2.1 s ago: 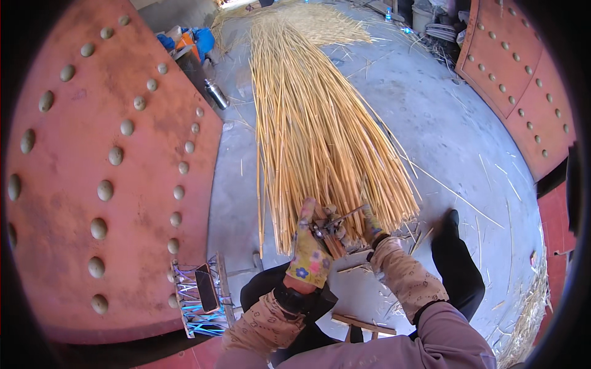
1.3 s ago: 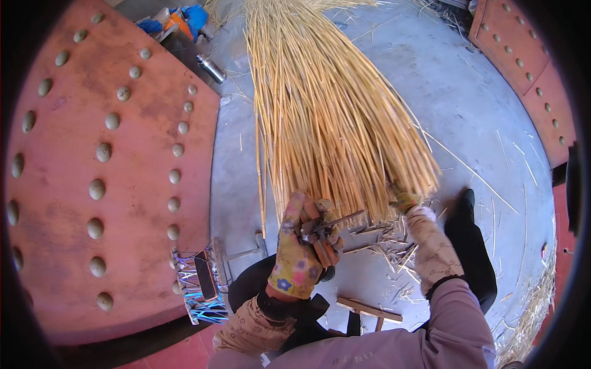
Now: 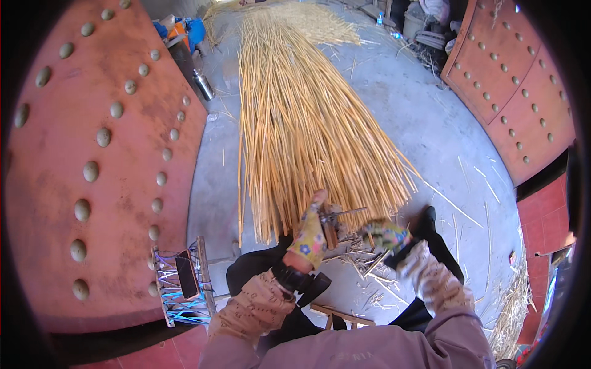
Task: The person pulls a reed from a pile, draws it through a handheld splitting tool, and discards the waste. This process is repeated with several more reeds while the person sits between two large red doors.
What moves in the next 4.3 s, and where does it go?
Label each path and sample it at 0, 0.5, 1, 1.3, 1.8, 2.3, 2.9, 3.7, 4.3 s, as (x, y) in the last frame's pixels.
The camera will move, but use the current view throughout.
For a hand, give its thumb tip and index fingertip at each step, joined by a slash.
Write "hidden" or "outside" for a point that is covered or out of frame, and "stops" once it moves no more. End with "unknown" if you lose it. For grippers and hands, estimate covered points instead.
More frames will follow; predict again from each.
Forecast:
handheld wood and metal splitting tool: (329, 223) (422, 257) (415, 312) (406, 311) (396, 328) (401, 287) hidden hidden hidden
long pale reed: hidden (443, 166) (485, 221) (485, 252) (469, 250) (454, 243) (447, 308) (433, 354) outside
left hand: (321, 194)/(334, 206) (431, 222)/(433, 219) (438, 292)/(439, 281) (419, 288)/(419, 295) (410, 308)/(407, 317) (404, 272)/(402, 278) (441, 215)/(447, 225) (430, 198)/(438, 206) (413, 173)/(421, 179)
right hand: (367, 231)/(361, 234) (416, 317)/(405, 310) (459, 257)/(446, 254) (519, 225)/(511, 211) (520, 209)/(511, 197) (461, 236)/(453, 233) (459, 289)/(452, 283) (456, 287)/(457, 283) (428, 361)/(435, 356)

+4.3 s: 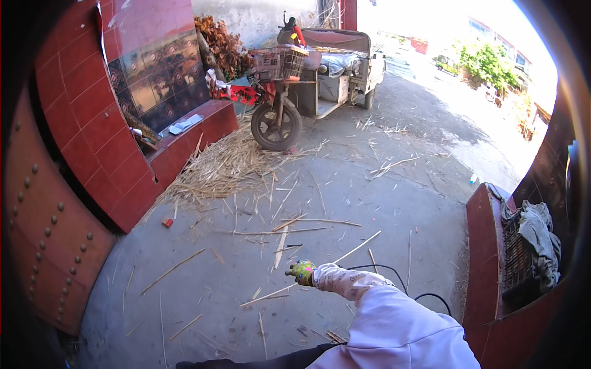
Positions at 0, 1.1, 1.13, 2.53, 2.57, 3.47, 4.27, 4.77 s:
right hand: (297, 279)/(288, 274) outside outside outside outside (276, 318)/(276, 315) unknown

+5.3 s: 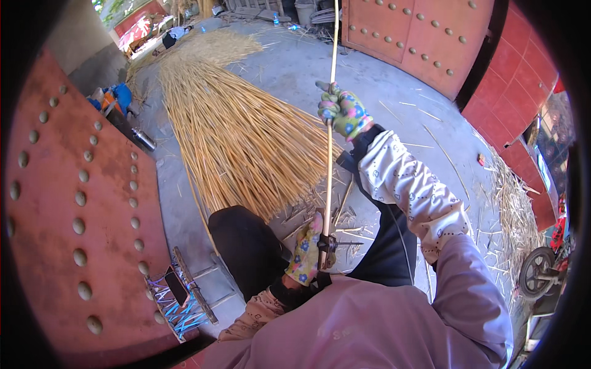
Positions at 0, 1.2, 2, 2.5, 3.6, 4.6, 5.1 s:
handheld wood and metal splitting tool: (326, 244) (273, 142) (296, 154) (299, 155) (212, 152) (410, 242) (404, 237)
long pale reed: (331, 120) (294, 157) (309, 170) (313, 167) (430, 203) (467, 261) hidden
left hand: (316, 213)/(323, 232) (264, 154)/(282, 161) (281, 161)/(300, 166) (285, 157)/(304, 162) (214, 135)/(228, 137) (405, 264)/(413, 235) (393, 254)/(394, 227)
right hand: (331, 86)/(319, 90) (439, 260)/(439, 263) (436, 282)/(432, 287) (398, 265)/(396, 269) (442, 253)/(446, 246) (404, 155)/(403, 147) (383, 164)/(380, 158)

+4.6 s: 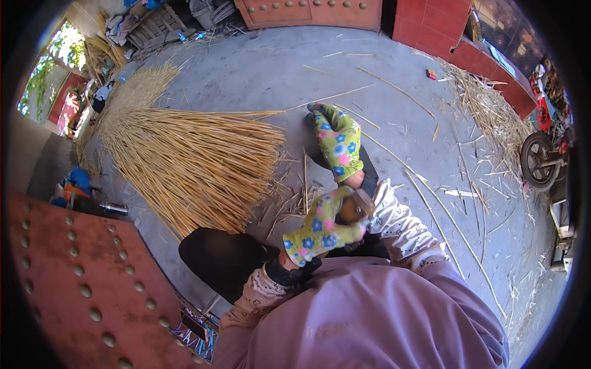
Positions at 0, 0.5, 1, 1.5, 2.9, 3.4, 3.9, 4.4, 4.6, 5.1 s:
handheld wood and metal splitting tool: (355, 208) (350, 204) (228, 209) (225, 219) (238, 258) (252, 261) (253, 258) (247, 256) (235, 256) (221, 227)
long pale reed: hidden hidden hidden (222, 177) (218, 221) (230, 228) (205, 216) (222, 220) (225, 229) (209, 214)
left hand: (361, 235)/(356, 200) (345, 227)/(335, 197) (204, 199)/(226, 199) (200, 210)/(222, 206) (217, 252)/(237, 252) (229, 245)/(245, 251) (236, 245)/(246, 251) (223, 249)/(239, 250) (219, 249)/(238, 255) (200, 227)/(218, 228)
right hand: (316, 113)/(311, 106) (308, 131)/(302, 126) (251, 169)/(249, 166) (219, 179)/(222, 185) (207, 213)/(211, 224) (216, 219)/(218, 227) (194, 206)/(198, 215) (197, 203)/(199, 212) (201, 209)/(204, 219) (219, 187)/(215, 190)

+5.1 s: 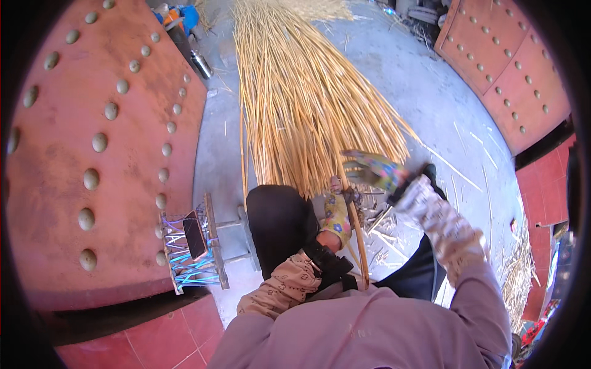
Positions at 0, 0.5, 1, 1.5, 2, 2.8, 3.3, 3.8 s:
handheld wood and metal splitting tool: (350, 197) (403, 186) (419, 196) (399, 179) (413, 200) (404, 174) (439, 210) (443, 217)
long pale reed: (341, 171) (400, 184) (423, 210) (405, 201) (420, 216) (414, 204) (437, 189) (441, 204)
left hand: (330, 176)/(345, 194) (393, 169)/(403, 180) (403, 179)/(410, 186) (391, 164)/(394, 171) (403, 183)/(410, 192) (395, 159)/(401, 165) (432, 186)/(436, 196) (436, 194)/(439, 206)
right hand: (368, 159)/(355, 154) (422, 231)/(416, 239) (445, 295)/(440, 297) (439, 317)/(433, 324) (435, 250)/(426, 255) (429, 306)/(424, 308) (442, 264)/(432, 269) (448, 278)/(438, 277)

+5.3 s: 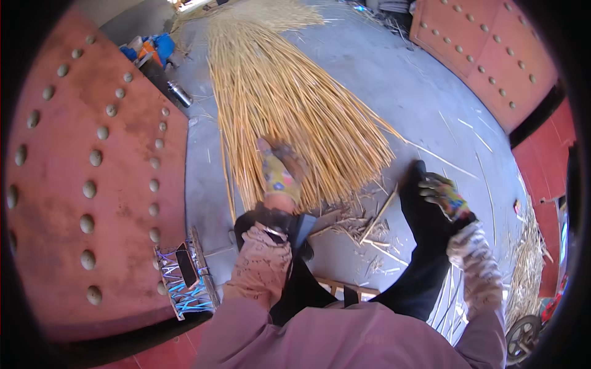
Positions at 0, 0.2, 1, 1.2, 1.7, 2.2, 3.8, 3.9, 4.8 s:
handheld wood and metal splitting tool: (289, 159) (295, 168) (310, 189) (324, 217) (304, 266) (298, 275) (345, 193) (349, 191) (389, 193)
long pale reed: hidden hidden (314, 175) (308, 177) (294, 182) (286, 192) (333, 193) (338, 194) (394, 213)
left hand: (258, 140)/(280, 146) (269, 144)/(293, 159) (288, 166)/(314, 175) (309, 192)/(331, 203) (284, 244)/(310, 259) (276, 251)/(302, 261) (320, 174)/(341, 184) (326, 174)/(347, 185) (369, 178)/(387, 185)
right hand: (439, 186)/(428, 176) (360, 179)/(359, 167) (324, 180)/(318, 180) unknown

